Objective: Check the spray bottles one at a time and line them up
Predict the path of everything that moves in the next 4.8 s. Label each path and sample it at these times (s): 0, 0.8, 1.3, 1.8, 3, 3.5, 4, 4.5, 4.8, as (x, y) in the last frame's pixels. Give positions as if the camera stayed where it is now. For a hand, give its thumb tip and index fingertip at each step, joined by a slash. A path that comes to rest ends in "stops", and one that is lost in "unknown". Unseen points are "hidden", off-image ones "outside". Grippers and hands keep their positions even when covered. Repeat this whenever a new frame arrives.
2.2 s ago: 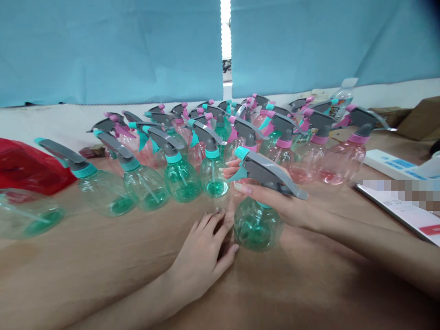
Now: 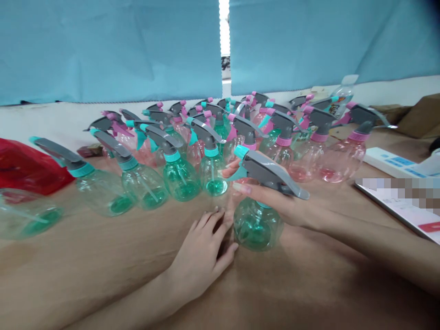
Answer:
green spray bottle with grey and teal trigger: (258, 212) (258, 212) (259, 212) (258, 212) (257, 211) (248, 215) (188, 263) outside (40, 250)
left hand: (232, 245)/(235, 225) (233, 244)/(235, 222) (233, 245)/(234, 225) (233, 244)/(235, 225) (233, 243)/(235, 224) (235, 247)/(232, 215) (196, 296)/(184, 238) unknown
right hand: (236, 190)/(234, 173) (235, 191)/(235, 174) (236, 190)/(235, 175) (235, 190)/(234, 175) (235, 186)/(235, 175) (225, 189)/(226, 176) (133, 251)/(141, 229) outside outside/(9, 194)

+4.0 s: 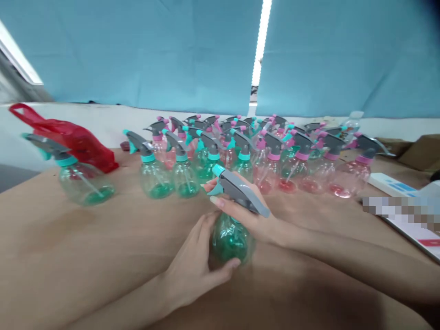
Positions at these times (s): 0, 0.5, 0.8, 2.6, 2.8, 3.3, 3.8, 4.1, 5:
green spray bottle with grey and teal trigger: (232, 229) (132, 244) (114, 209) (117, 176) stops
green spray bottle with grey and teal trigger: (154, 174) (154, 174) (154, 174) (174, 231) (206, 234) (269, 222) (275, 212) (282, 202) (283, 204)
right hand: (214, 202)/(213, 193) (77, 251)/(98, 212) (109, 173)/(120, 161) (145, 203)/(163, 188) (193, 222)/(204, 200) (266, 204)/(261, 183) (268, 180)/(264, 174) (271, 176)/(272, 173) (271, 179)/(269, 171)

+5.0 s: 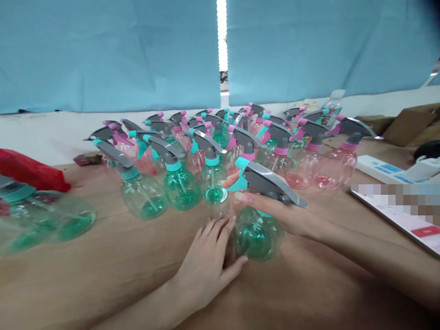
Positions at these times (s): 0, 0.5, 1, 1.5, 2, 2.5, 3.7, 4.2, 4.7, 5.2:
right hand: (237, 199)/(236, 187) (237, 198)/(234, 186) (237, 198)/(235, 186) (239, 198)/(233, 187) (239, 198)/(237, 187) (242, 195)/(242, 192) (241, 196)/(237, 178) (240, 198)/(237, 176) (240, 199)/(236, 179) (241, 197)/(234, 180)

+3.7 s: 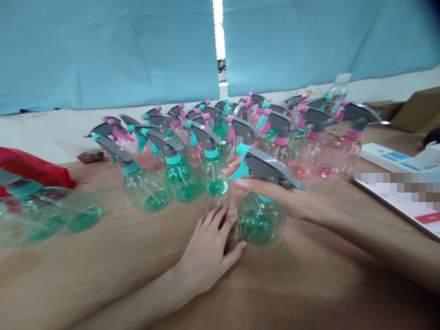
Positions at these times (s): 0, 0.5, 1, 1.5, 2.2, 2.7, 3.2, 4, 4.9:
right hand: (238, 185)/(235, 168) (238, 187)/(235, 166) (238, 189)/(233, 169) (238, 187)/(231, 170) (239, 185)/(233, 185) (236, 183)/(228, 181) (237, 182)/(238, 181) (238, 183)/(229, 176) (236, 181)/(228, 181)

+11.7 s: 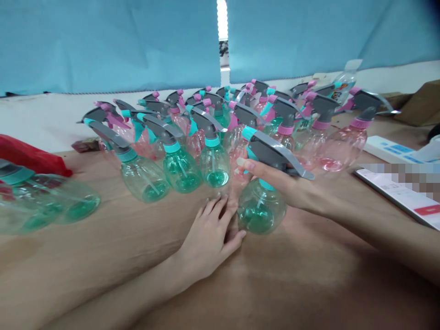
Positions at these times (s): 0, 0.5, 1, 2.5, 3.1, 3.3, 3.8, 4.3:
green spray bottle with grey and teal trigger: (262, 198) (261, 198) (262, 198) (263, 201) (247, 224) (209, 242) (70, 259) (89, 211)
left hand: (243, 233)/(239, 210) (243, 232)/(238, 208) (243, 233)/(239, 208) (243, 232)/(238, 207) (216, 245)/(217, 222) (191, 268)/(194, 234) (98, 258)/(74, 239) (102, 218)/(79, 204)
right hand: (240, 163)/(251, 173) (241, 166)/(239, 162) (241, 167)/(238, 161) (240, 169)/(235, 161) (220, 193)/(216, 178) (177, 210)/(178, 196) outside (82, 152)/(91, 137)

